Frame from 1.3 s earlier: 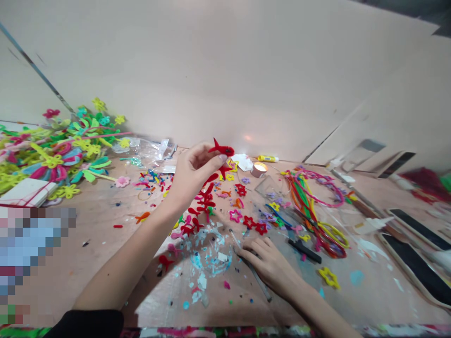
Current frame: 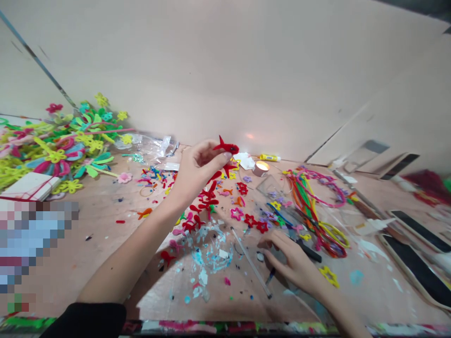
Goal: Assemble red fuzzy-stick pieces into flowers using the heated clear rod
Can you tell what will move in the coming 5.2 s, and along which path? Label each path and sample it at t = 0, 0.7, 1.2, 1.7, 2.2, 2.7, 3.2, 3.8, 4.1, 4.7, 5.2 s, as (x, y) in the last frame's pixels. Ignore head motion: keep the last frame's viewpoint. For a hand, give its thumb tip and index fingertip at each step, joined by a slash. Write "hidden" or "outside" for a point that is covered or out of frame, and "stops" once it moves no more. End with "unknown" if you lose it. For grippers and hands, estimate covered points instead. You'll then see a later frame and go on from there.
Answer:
small silvery-gray scrap: (261, 256) (267, 231) (270, 150) (252, 156) (253, 158) (257, 156) (251, 155) (253, 154) (268, 153) (284, 150) (286, 149)
right hand: (266, 248)/(261, 247) (268, 233)/(263, 233) (268, 152)/(273, 141) (254, 157)/(256, 153) (254, 157)/(254, 150) (255, 157)/(254, 150) (249, 161)/(260, 155) (252, 157)/(259, 147) (265, 154)/(258, 149) (279, 151)/(278, 160) (276, 148)/(276, 156)

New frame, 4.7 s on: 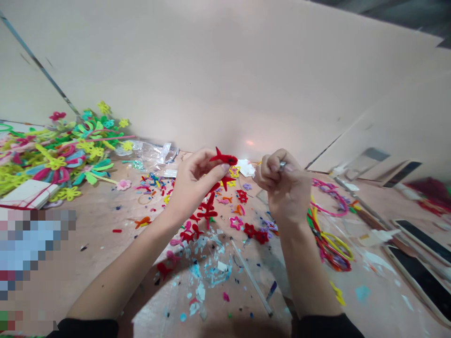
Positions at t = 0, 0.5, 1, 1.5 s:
right hand: (277, 164)/(277, 173) (274, 160)/(274, 168) (276, 168)/(285, 162) (278, 169)/(279, 165)

